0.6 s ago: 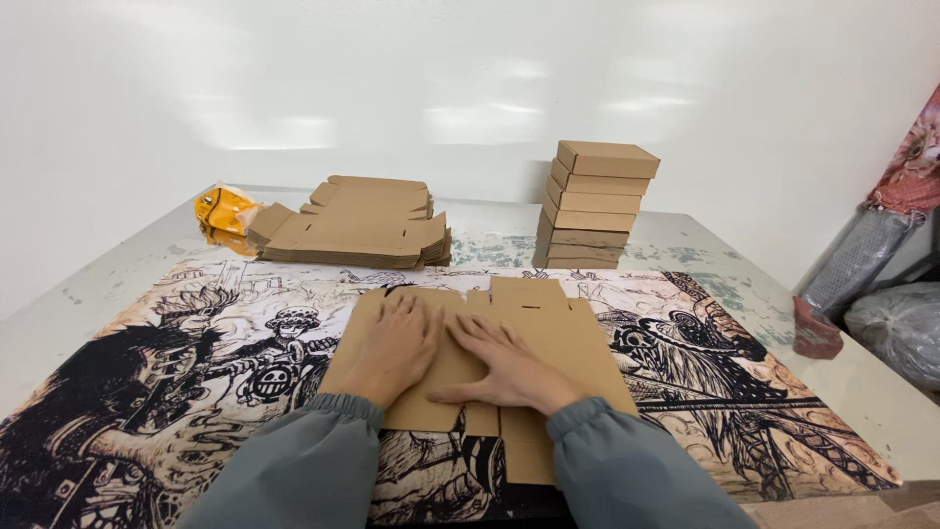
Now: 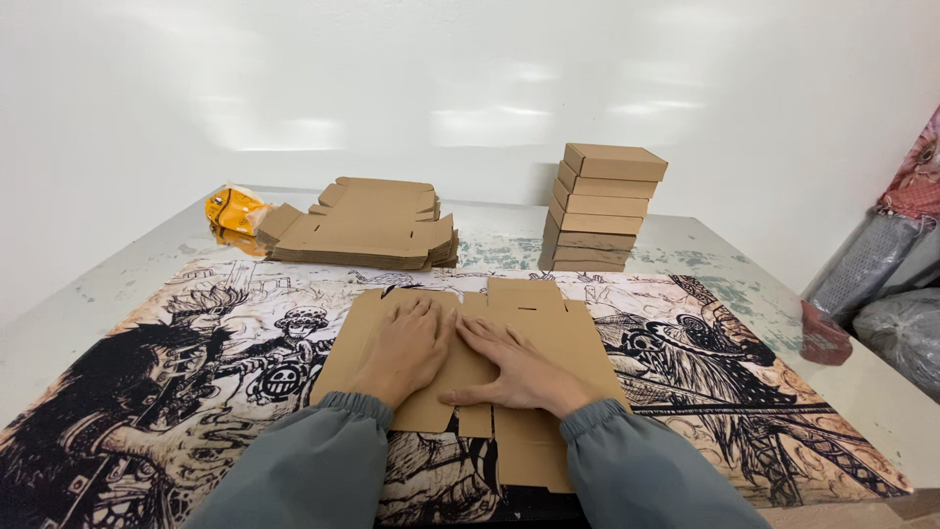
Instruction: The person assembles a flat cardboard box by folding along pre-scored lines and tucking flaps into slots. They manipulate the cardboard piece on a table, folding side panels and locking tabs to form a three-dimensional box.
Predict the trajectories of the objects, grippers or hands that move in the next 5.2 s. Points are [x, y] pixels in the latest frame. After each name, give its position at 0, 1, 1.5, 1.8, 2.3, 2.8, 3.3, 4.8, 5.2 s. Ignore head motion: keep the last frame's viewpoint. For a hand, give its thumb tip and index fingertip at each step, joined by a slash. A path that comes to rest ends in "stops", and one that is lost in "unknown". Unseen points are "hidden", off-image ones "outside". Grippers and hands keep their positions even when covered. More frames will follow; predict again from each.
flat brown cardboard box blank: [470, 357] [454, 346] [453, 347] [456, 346] [457, 347] [454, 340] stops
left hand: [455, 312]/[439, 305] [477, 325]/[466, 315] [474, 325]/[467, 315] [484, 366]/[486, 342] [465, 388]/[476, 363] [473, 399]/[490, 382] [474, 401]/[488, 375] stops
right hand: [439, 403]/[458, 326] [460, 392]/[467, 322] [530, 392]/[533, 330] [542, 390]/[547, 333] [552, 389]/[546, 339] [548, 372]/[552, 335] stops

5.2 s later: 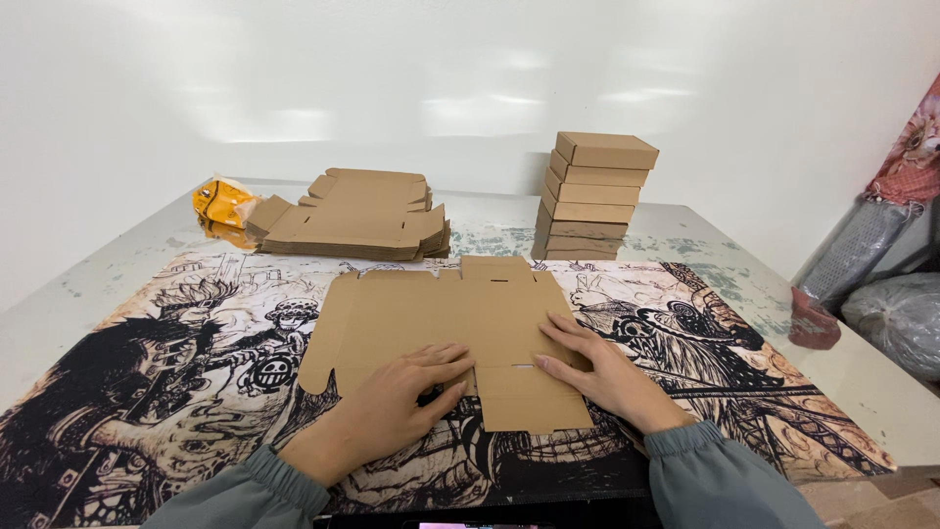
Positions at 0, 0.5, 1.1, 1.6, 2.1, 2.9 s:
right hand: [540, 363]/[539, 326] [541, 362]/[536, 329] [542, 362]/[537, 328] [542, 360]/[537, 327] [540, 360]/[535, 326] [512, 391]/[516, 329]

